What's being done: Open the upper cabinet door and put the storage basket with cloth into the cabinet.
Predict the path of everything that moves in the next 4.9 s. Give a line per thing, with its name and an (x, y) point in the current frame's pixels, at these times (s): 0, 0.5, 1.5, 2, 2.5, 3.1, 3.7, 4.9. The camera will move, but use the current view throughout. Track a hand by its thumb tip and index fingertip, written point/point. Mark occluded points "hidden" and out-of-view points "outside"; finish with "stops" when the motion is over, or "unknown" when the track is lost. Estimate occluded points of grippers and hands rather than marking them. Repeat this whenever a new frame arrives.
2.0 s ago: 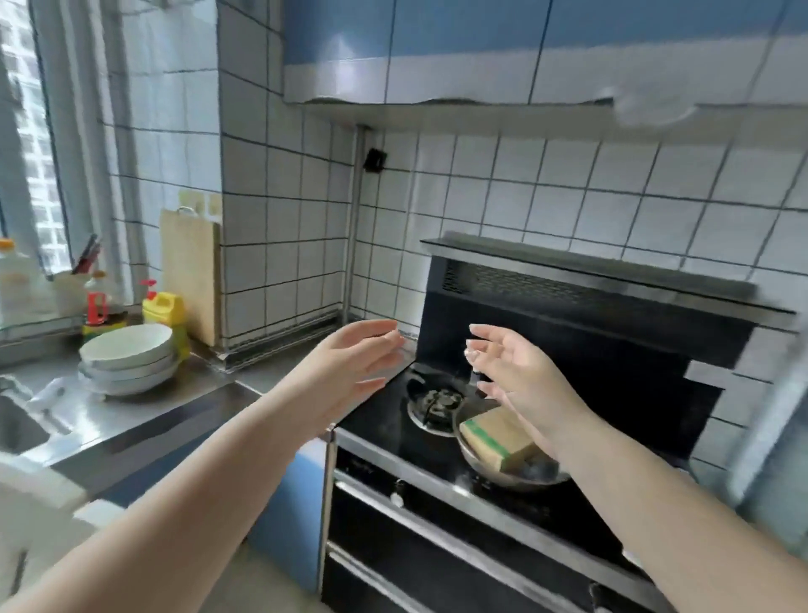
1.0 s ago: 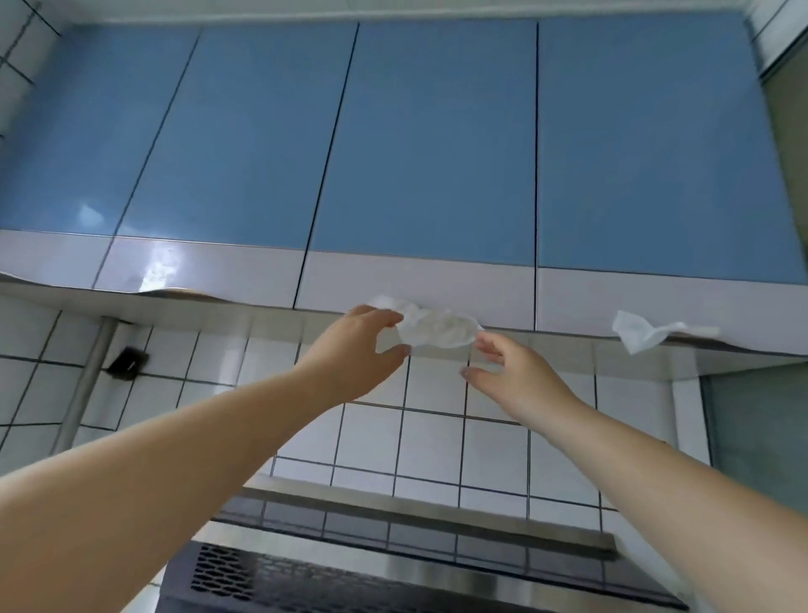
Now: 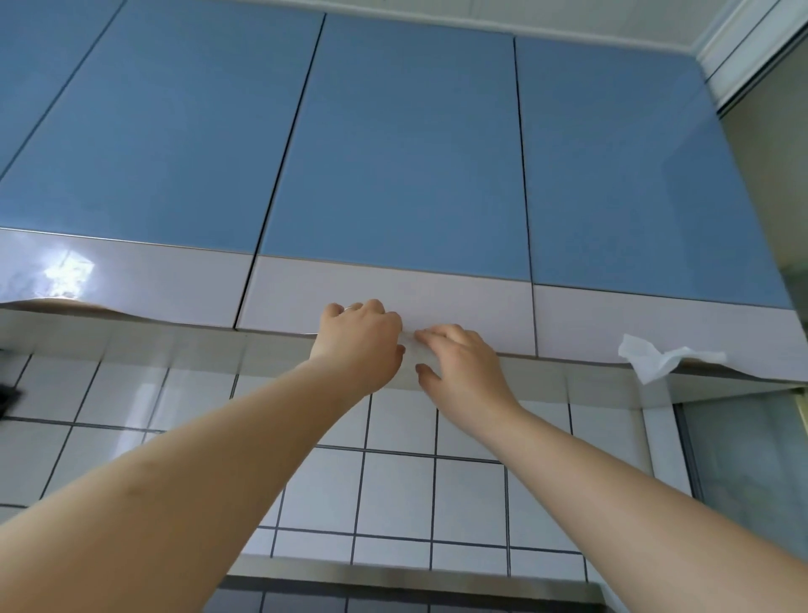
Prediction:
blue cabinet door with white strip: (404, 183) (427, 136) outside outside outside (109, 197) hidden hidden
left hand: (401, 335)/(393, 321) (404, 318)/(364, 295) (146, 228)/(151, 246) (123, 223)/(122, 233) (74, 261)/(28, 204) unknown
right hand: (418, 357)/(414, 322) (479, 383)/(463, 364) (34, 272)/(147, 186) (32, 289)/(105, 201) (52, 306)/(156, 222) outside unknown

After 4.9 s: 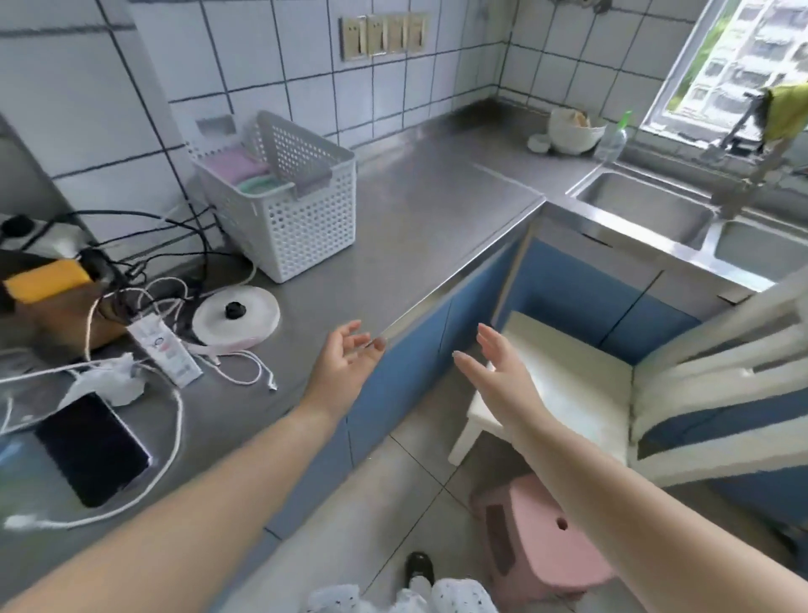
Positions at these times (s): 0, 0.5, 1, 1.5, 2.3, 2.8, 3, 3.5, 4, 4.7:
white perforated basket with folded cloths: (278, 196) (278, 196) (283, 186) (281, 187) (373, 208) (480, 310) (544, 375) outside hidden hidden
left hand: (381, 339)/(363, 321) (312, 236)/(284, 235) (276, 179)/(247, 193) (276, 188)/(253, 167) (333, 216)/(310, 189) (411, 318)/(408, 276) (463, 387)/(465, 331) outside unknown
right hand: (456, 349)/(478, 317) (375, 233)/(388, 214) (339, 159)/(340, 153) (344, 170)/(336, 154) (431, 215)/(433, 193) (542, 373)/(561, 337) (621, 478)/(648, 439) outside unknown

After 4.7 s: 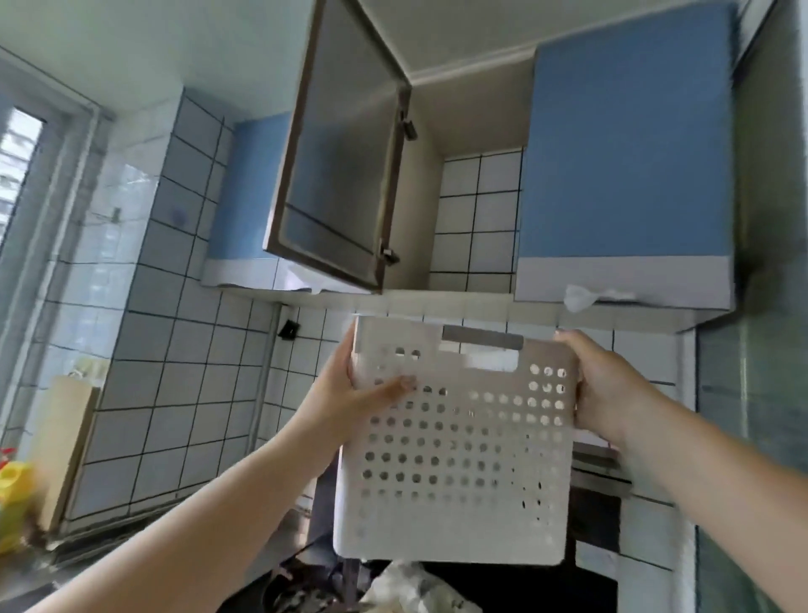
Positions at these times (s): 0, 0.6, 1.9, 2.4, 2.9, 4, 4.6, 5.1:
blue cabinet door with white strip: (343, 158) (343, 158) (343, 158) (343, 158) (343, 158) (343, 158) (343, 158) (335, 251)
white perforated basket with folded cloths: (457, 440) (447, 249) (457, 232) (434, 241) (432, 242) (429, 251) stops
left hand: (414, 385)/(393, 339) (412, 210)/(394, 188) (422, 209)/(419, 198) (405, 214)/(391, 198) (428, 279)/(428, 257) (435, 287)/(431, 262) (364, 292)/(337, 294) (349, 270)/(323, 259)
right hand: (545, 335)/(542, 355) (510, 165)/(510, 176) (492, 163)/(499, 175) (444, 228)/(458, 198) (437, 281)/(446, 255) (438, 304)/(438, 269) (415, 308)/(404, 280) (417, 325)/(403, 295)

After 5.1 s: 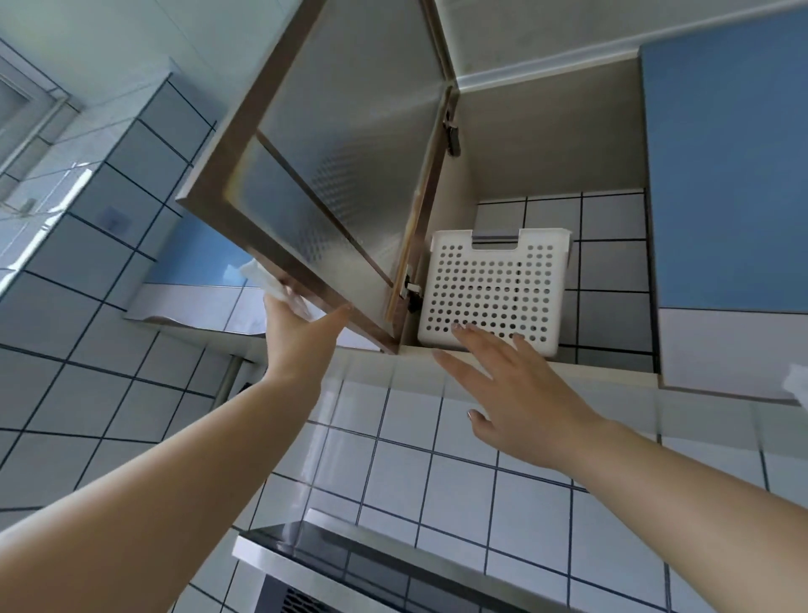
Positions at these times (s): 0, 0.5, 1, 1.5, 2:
blue cabinet door with white strip: (341, 164) (503, 169) (530, 200) (527, 215) (526, 218)
left hand: (351, 297)/(302, 273) (492, 367)/(463, 303) (543, 413)/(533, 339) (542, 423)/(539, 349) (537, 416)/(541, 350)
right hand: (477, 426)/(450, 359) (549, 473)/(501, 412) (620, 457)/(601, 380) (548, 440)/(557, 365) (550, 438)/(554, 365)

